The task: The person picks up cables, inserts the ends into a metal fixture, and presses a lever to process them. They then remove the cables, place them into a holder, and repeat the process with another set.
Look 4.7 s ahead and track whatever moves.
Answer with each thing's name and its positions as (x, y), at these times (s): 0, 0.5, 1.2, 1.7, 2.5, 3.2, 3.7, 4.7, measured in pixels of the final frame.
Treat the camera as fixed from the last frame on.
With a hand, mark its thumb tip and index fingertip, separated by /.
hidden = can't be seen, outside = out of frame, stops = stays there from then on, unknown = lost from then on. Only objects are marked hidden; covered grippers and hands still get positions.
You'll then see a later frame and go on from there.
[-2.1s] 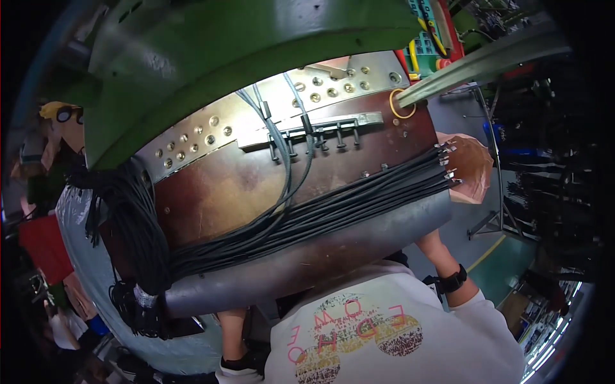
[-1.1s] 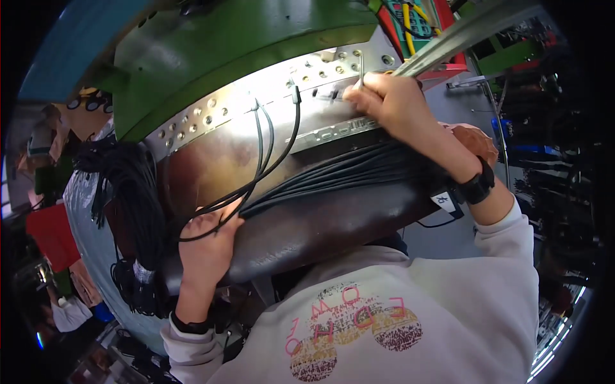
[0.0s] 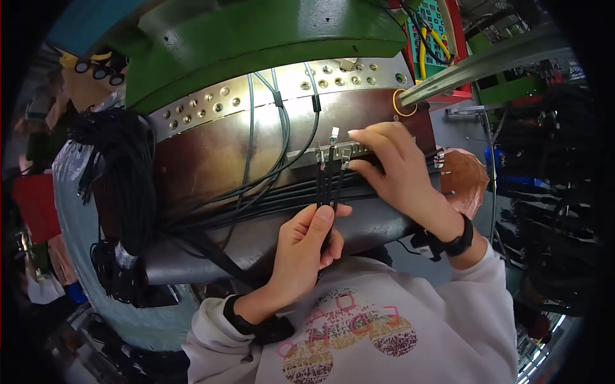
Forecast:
slotted metal fixture bar: (344, 152) (331, 149) (351, 152) (341, 165) (344, 165) (342, 165) (338, 165) (352, 156)
bunch of black cables: (325, 206) (308, 209) (317, 210) (319, 215) (335, 217) (355, 212) (356, 206) (374, 209)
left hand: (324, 201)/(348, 209) (311, 207)/(336, 217) (315, 207)/(344, 223) (313, 210)/(344, 226) (333, 218)/(364, 237) (359, 219)/(375, 230) (359, 213)/(373, 232) (313, 179)/(316, 164)
right hand: (355, 167)/(357, 146) (348, 154)/(341, 147) (348, 179)/(341, 172) (354, 165)/(337, 157) (348, 174)/(344, 165) (370, 162)/(373, 155) (369, 167)/(373, 158) (389, 159)/(387, 149)

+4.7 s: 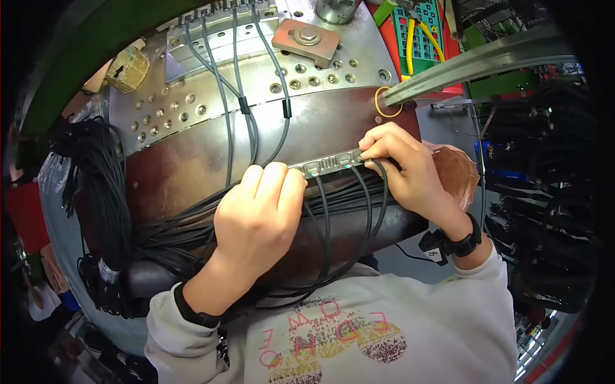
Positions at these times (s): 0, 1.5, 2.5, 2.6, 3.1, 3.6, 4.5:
slotted metal fixture bar: (329, 164) (312, 181) (313, 183) (296, 172) hidden hidden hidden
slotted metal fixture bar: (219, 13) (226, 29) (254, 115) stops
bunch of black cables: (351, 226) (328, 239) (333, 246) (322, 238) (232, 116) (259, 112) (203, 133)
left hand: (287, 190)/(288, 174) (236, 61)/(261, 76) (194, 247)/(217, 242) (300, 244)/(315, 233) (213, 34)/(226, 54) (203, 58)/(208, 33) (215, 284)/(208, 277)
right hand: (370, 164)/(368, 154) (263, 17)/(268, 10) (337, 180)/(322, 157) (326, 166)/(311, 145) (271, 30)/(258, 22) (272, 38)/(265, 26) (381, 234)/(386, 221)

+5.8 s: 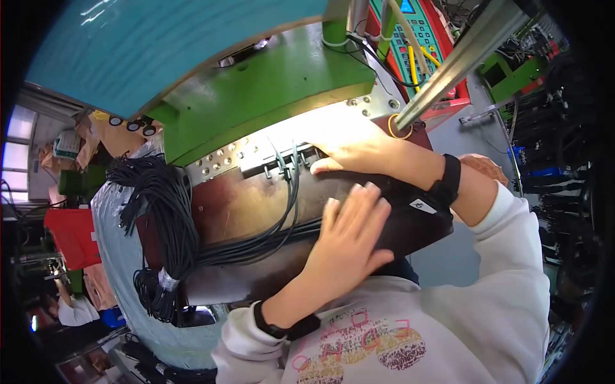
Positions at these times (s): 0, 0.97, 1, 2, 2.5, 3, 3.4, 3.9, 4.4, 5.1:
slotted metal fixture bar: (293, 154) (338, 179) (340, 178) (333, 180) (326, 194) (307, 200) (314, 198) (322, 195) (319, 196) (330, 193)
black plastic runner: (290, 163) (338, 146) (341, 146) hidden hidden hidden hidden hidden hidden hidden
bunch of black cables: hidden hidden hidden (437, 191) (328, 233) (290, 248) (307, 243) (314, 245) (328, 239) (358, 229)
left hand: (378, 261)/(374, 209) (280, 200)/(274, 185) (282, 204)/(274, 184) (426, 213)/(402, 223) (325, 228)/(356, 229) (291, 243)/(322, 241) (314, 238)/(342, 250) (315, 247)/(354, 250) (335, 241)/(369, 255) (367, 235)/(374, 262)
right hand: (316, 172)/(307, 135) (343, 145)/(360, 147) (361, 148)/(374, 148) (395, 234)/(399, 230) (352, 195)/(342, 179) (324, 204)/(326, 196) (328, 207)/(318, 198) (355, 194)/(350, 184) (353, 199)/(339, 189) (362, 192)/(359, 184)

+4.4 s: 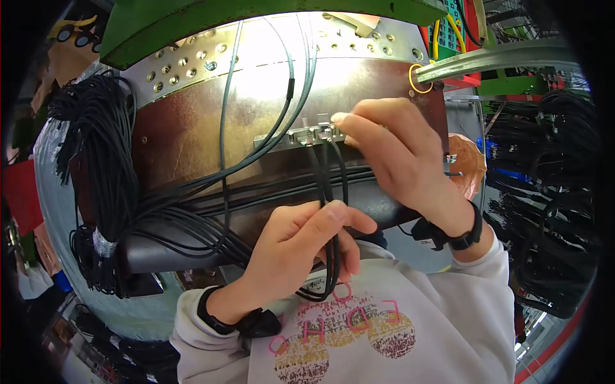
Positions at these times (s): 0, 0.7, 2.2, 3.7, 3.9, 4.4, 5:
slotted metal fixture bar: (322, 134) (331, 134) (337, 140) stops
bunch of black cables: (290, 96) (290, 96) (271, 57) hidden hidden hidden hidden
bunch of black cables: (329, 197) (366, 187) (360, 209) (242, 67) (265, 69) (290, 74) (291, 69)
left hand: (339, 201)/(372, 223) (381, 198)/(373, 231) outside/(313, 0) outside/(256, 2) outside (237, 10)/outside (236, 16)/outside
right hand: (355, 147)/(346, 131) (362, 141)/(365, 131) outside (291, 4)/outside outside (303, 7)/outside (311, 5)/outside

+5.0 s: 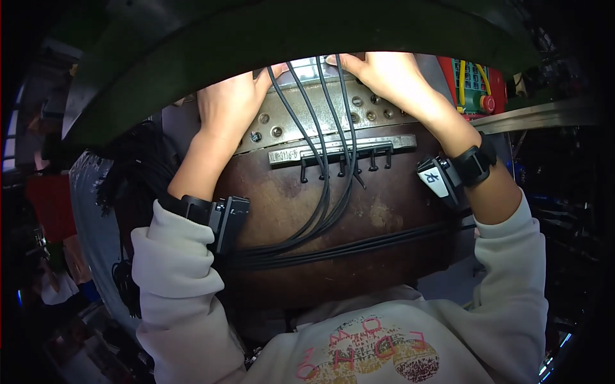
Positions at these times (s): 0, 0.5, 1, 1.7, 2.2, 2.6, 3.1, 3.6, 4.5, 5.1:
slotted metal fixture bar: (341, 149) (341, 149) (341, 149) (341, 149) (331, 151) (340, 144) (371, 188) (369, 192) (367, 199) (368, 204)
black plastic runner: (346, 160) (346, 160) (346, 160) (346, 160) (334, 163) (509, 203) hidden hidden hidden hidden
bunch of black cables: (329, 130) (337, 171) stops
bunch of black cables: (384, 239) (384, 239) (384, 239) (384, 239) (414, 249) (460, 288) (356, 255) (321, 263) (352, 269) (383, 257)
left hand: (273, 75)/(251, 53) (252, 300)/(248, 290) (231, 280)/(223, 269) (348, 279)/(362, 251) (371, 261)/(373, 251) (450, 289)/(443, 288) (349, 255)/(368, 247) (316, 261)/(353, 259) (335, 267)/(370, 240) (380, 262)/(412, 262)
right hand: (343, 64)/(342, 40) (421, 262)/(424, 245) (412, 244)/(417, 235) (399, 256)/(416, 208) (361, 167)/(355, 148) (513, 211)/(515, 189) (380, 186)/(380, 167) (356, 189)/(356, 178) (381, 195)/(378, 187) (388, 204)/(384, 200)

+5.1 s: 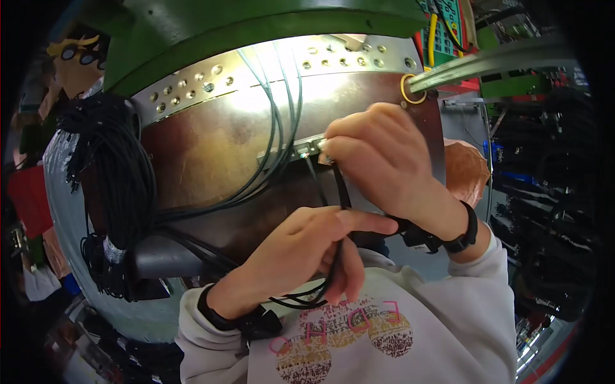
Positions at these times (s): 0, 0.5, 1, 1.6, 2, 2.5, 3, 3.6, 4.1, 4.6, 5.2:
slotted metal fixture bar: (319, 146) (324, 139) (331, 138) (328, 138) (327, 139) (327, 139) (327, 139) (327, 139) (327, 139) (317, 143) hidden
slotted metal fixture bar: hidden hidden hidden hidden hidden outside (263, 2) (262, 27) (224, 90) (285, 86) (285, 86)
black plastic runner: hidden hidden hidden hidden hidden hidden hidden (267, 24) (240, 95) (294, 92) (294, 92)
bunch of black cables: (283, 115) (283, 115) (283, 115) (283, 115) (285, 94) (278, 75) (263, 90) (270, 102) (208, 207) hidden hidden
bunch of black cables: (336, 202) (344, 202) (345, 207) (345, 205) (345, 202) (345, 202) (345, 202) (345, 202) (345, 202) (346, 213) (244, 89)
left hand: (336, 212)/(376, 217) (301, 160)/(297, 148) (315, 153)/(311, 145) (266, 160)/(281, 131) (255, 16)/(300, 27) (252, 20)/(305, 33) (260, 58)/(295, 74) (275, 88)/(312, 85) (186, 234)/(198, 273) (77, 212)/(86, 201) (231, 9)/(244, 21)
right hand: (346, 152)/(338, 144) (369, 142)/(364, 135) (363, 150)/(356, 140) (363, 146)/(355, 124) (352, 17)/(343, 9) outside outside (293, 38)/(295, 31) (267, 100)/(260, 85) (341, 142)/(327, 120) (288, 9)/outside

